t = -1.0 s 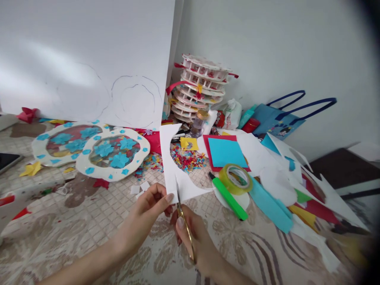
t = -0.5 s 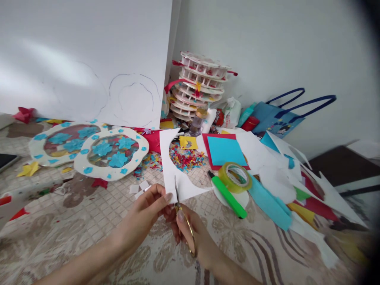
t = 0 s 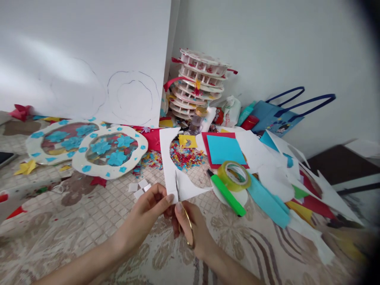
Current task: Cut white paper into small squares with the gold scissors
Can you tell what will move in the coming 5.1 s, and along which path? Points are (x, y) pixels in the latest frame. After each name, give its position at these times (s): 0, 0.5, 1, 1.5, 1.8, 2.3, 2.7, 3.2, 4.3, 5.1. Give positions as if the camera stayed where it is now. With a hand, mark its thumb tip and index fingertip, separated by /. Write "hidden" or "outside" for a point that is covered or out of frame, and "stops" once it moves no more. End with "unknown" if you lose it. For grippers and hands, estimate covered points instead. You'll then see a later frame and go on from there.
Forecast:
gold scissors: (182, 211) (182, 210) (181, 209) (181, 208) (186, 205) (186, 206) (185, 204) (185, 205) (184, 204) (183, 201)
white paper strip with curved edge: (167, 166) (168, 166) (167, 165) (169, 164) (175, 167) stops
left hand: (175, 195)/(169, 203) (173, 194)/(168, 202) (172, 193)/(168, 199) (174, 194)/(169, 202) (180, 201)/(175, 209) (180, 202)/(175, 210) (179, 201)/(174, 209) (181, 202)/(175, 211) (180, 201)/(174, 207) (178, 199)/(173, 206)
right hand: (177, 202)/(173, 224) (173, 204)/(170, 221) (173, 203)/(171, 221) (180, 202)/(172, 224) (181, 198)/(174, 217) stops

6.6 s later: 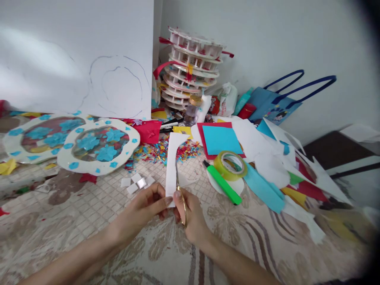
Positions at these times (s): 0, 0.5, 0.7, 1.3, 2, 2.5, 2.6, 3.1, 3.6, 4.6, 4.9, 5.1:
gold scissors: (180, 194) (180, 193) (181, 192) (208, 179) (186, 190) (185, 190) (185, 190) (186, 189) (192, 190) (187, 195) (180, 203) (175, 214)
white paper strip with curved edge: (172, 165) (171, 163) (169, 161) (172, 161) (184, 164) (183, 163) (183, 163) (185, 162) (178, 151) (198, 162) (182, 146) (188, 154)
left hand: (172, 198)/(167, 204) (173, 198)/(167, 204) (169, 194)/(163, 200) (162, 197)/(155, 198) (171, 197)/(168, 205) (174, 200)/(170, 203) (174, 199)/(170, 203) (174, 201)/(170, 202) (162, 189)/(160, 192) (170, 195)/(166, 198) (154, 177)/(151, 182) (156, 181)/(152, 186)
right hand: (174, 191)/(172, 207) (174, 189)/(172, 206) (179, 187)/(176, 206) (192, 183)/(193, 188) (173, 194)/(176, 199) (173, 194)/(175, 199) (173, 194)/(176, 199) (174, 191)/(177, 196) (189, 186)/(183, 198) (178, 195)/(174, 197) (179, 211)/(169, 213) (169, 234)/(170, 227)

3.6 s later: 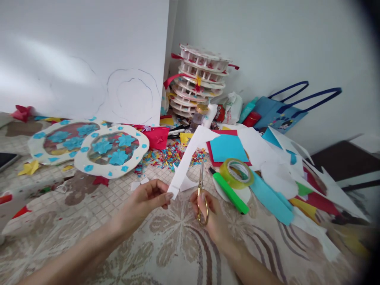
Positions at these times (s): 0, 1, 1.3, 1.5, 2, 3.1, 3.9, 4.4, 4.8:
gold scissors: (201, 196) (197, 200) (189, 206) (183, 217) (182, 218) (180, 221) (193, 217) (193, 212) (191, 216)
white paper strip with curved edge: (188, 158) (207, 169) (192, 153) (197, 161) (201, 172) (200, 176) (185, 174) (185, 174) (175, 180)
left hand: (173, 194)/(170, 197) (181, 201)/(176, 203) (166, 182)/(162, 187) (168, 186)/(163, 191) (171, 194)/(166, 198) (169, 194)/(164, 193) (162, 186)/(162, 187) (155, 182)/(152, 181) (150, 182)/(144, 181)
right hand: (198, 193)/(191, 204) (188, 200)/(183, 202) (190, 216)/(178, 218) (179, 239)/(179, 233) (176, 235)/(177, 235) (171, 227)/(178, 238) (181, 230)/(193, 231) (200, 210)/(196, 207) (181, 182)/(177, 178)

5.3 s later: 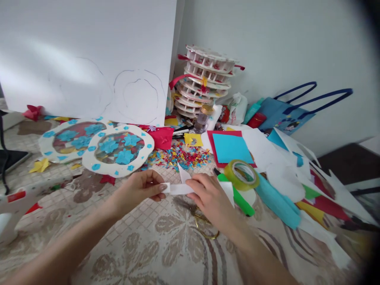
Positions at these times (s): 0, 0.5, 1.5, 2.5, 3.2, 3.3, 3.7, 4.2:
gold scissors: (198, 217) (198, 217) (198, 217) (198, 217) (196, 212) (199, 208) (189, 213) (186, 216)
white paper strip with curved edge: (187, 188) (185, 192) (190, 191) (192, 190) (188, 156) (187, 156) (194, 158) (206, 171)
left hand: (170, 186)/(164, 185) (176, 193)/(170, 190) (175, 191)/(175, 193) (176, 193)/(170, 194) (159, 170)/(154, 171) (158, 170)/(153, 171) (162, 173)/(158, 175) (172, 183)/(167, 185)
right hand: (192, 192)/(186, 186) (189, 196)/(183, 190) (184, 198)/(177, 192) (184, 201)/(180, 190) (214, 225)/(204, 211) (209, 225)/(204, 211) (180, 228)/(187, 221) (173, 226)/(182, 225)

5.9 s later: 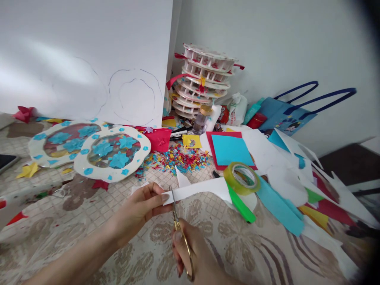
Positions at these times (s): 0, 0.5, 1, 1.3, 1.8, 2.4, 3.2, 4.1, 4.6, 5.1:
gold scissors: (179, 228) (178, 239) (176, 252) stops
white paper strip with curved edge: (199, 188) (181, 168) (206, 202) (206, 202) (212, 203) (211, 200) stops
left hand: (171, 195)/(165, 197) (157, 177)/(150, 180) (175, 202)/(169, 197) (177, 204)/(174, 200) (181, 207)/(179, 209) (181, 209)/(181, 216) (182, 208)/(180, 220) (183, 212)/(179, 219) (183, 209)/(180, 219) (183, 208)/(181, 219)
right hand: (173, 231)/(171, 244) (165, 256)/(180, 256) (197, 199)/(188, 199) (195, 198)/(188, 200) (185, 206)/(184, 207) (188, 204)/(186, 206) (185, 206)/(183, 207) stops

